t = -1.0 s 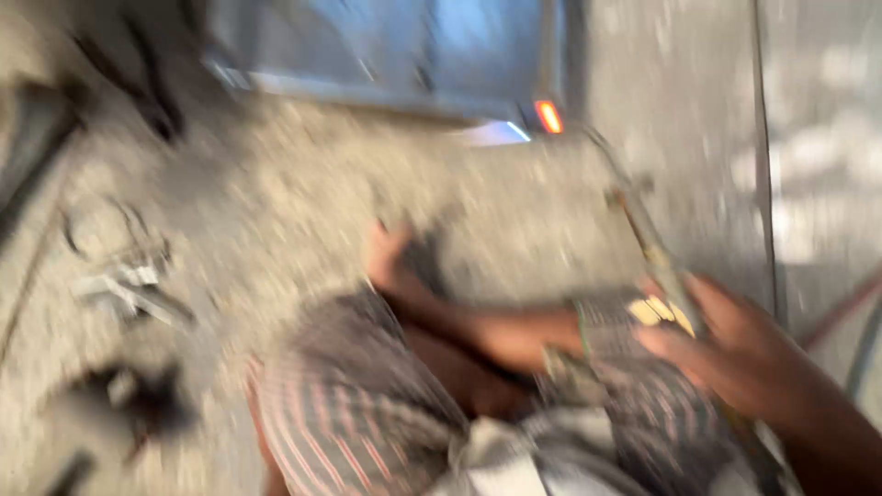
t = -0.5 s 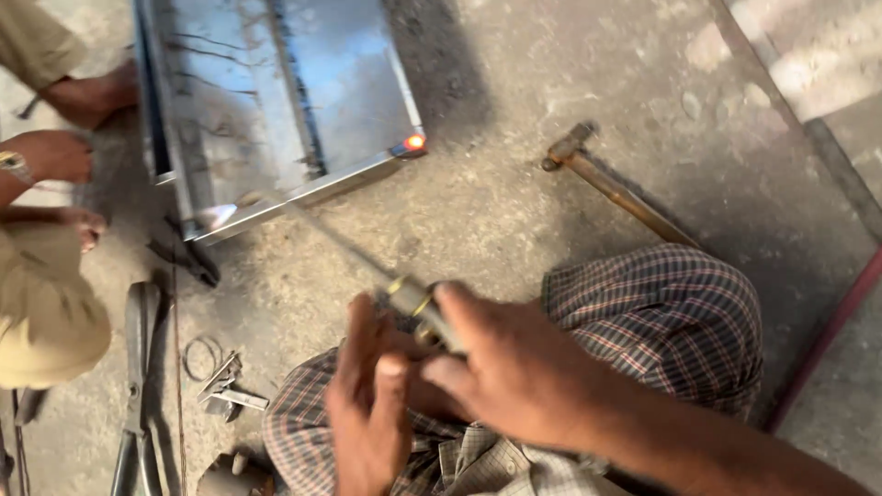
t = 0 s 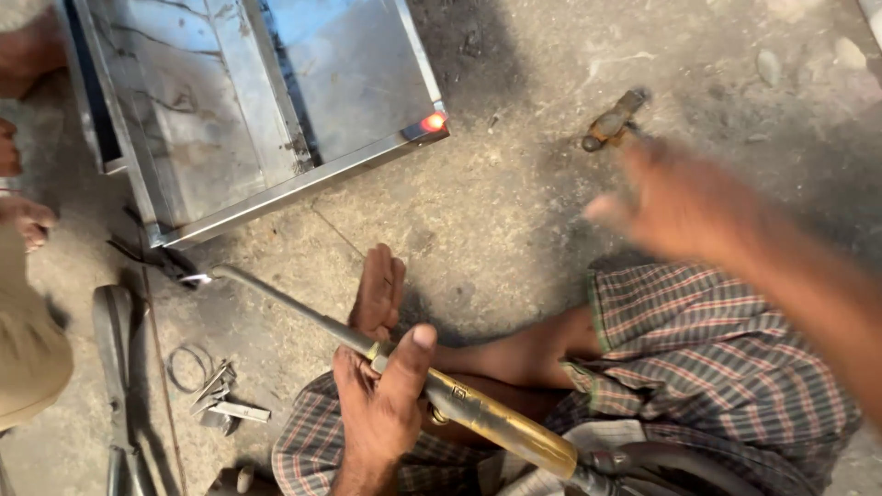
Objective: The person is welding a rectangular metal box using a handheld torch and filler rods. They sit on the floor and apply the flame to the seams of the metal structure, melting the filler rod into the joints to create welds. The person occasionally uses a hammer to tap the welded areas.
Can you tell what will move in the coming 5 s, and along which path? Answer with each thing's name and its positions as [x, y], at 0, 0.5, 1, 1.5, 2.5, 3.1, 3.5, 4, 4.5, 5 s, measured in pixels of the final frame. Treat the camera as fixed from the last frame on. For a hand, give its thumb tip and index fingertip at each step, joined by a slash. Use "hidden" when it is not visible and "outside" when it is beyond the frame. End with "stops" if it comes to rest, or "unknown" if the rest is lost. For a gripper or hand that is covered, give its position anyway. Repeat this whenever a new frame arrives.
gas welding torch: [380, 358] [376, 378] [368, 388] [367, 387] [373, 376] [377, 364] [455, 340] [710, 252] [655, 169] [601, 189]
wooden-handled ball-peen hammer: [631, 143] [663, 83] [550, 230] [540, 239] [606, 162] [631, 136] [583, 192] stops
thin filler rod: [339, 233] [303, 231] [295, 242] [293, 243] [292, 230] [296, 223] [342, 219] [392, 215] [434, 211] [427, 189]
left hand: [429, 330]/[372, 259] [416, 362]/[346, 261] [414, 371]/[339, 266] [414, 369]/[331, 267] [415, 364]/[337, 260] [419, 350]/[343, 257] [504, 340]/[420, 231] [568, 337]/[526, 248] [427, 274]/[432, 253] [425, 245]/[425, 231]
right hand: [581, 208]/[623, 149] [649, 107]/[662, 107] [536, 142]/[528, 131] [524, 150]/[515, 134] [555, 187]/[492, 176] [591, 160]/[526, 175] [549, 427]/[525, 364] [687, 342]/[675, 296] [650, 234]/[647, 204] [613, 246]/[618, 226]

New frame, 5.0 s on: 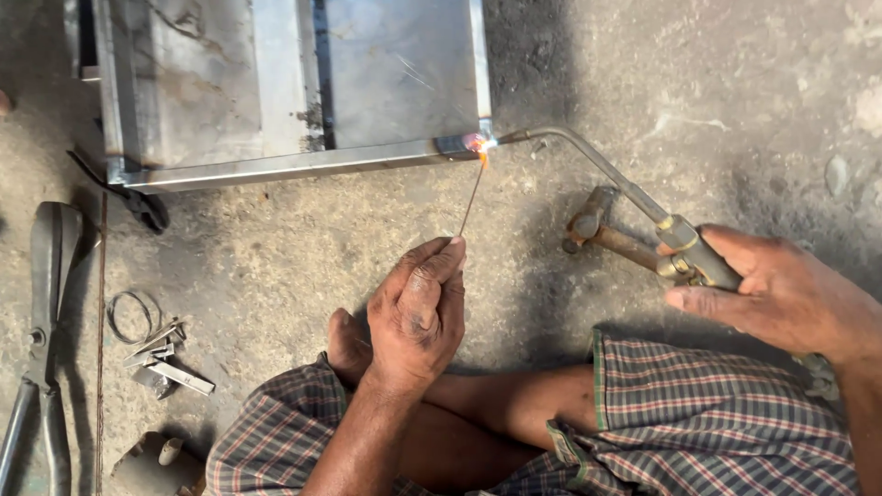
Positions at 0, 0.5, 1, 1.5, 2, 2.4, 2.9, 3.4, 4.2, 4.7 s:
gas welding torch: [677, 233] [665, 232] [656, 233] [653, 235] [649, 235] [647, 237] [643, 240] stops
right hand: [674, 300]/[687, 278] [661, 300]/[654, 262] [658, 301]/[653, 262] [656, 299]/[649, 265] [651, 302]/[643, 269] [648, 302]/[643, 268] [645, 305]/[644, 270] stops

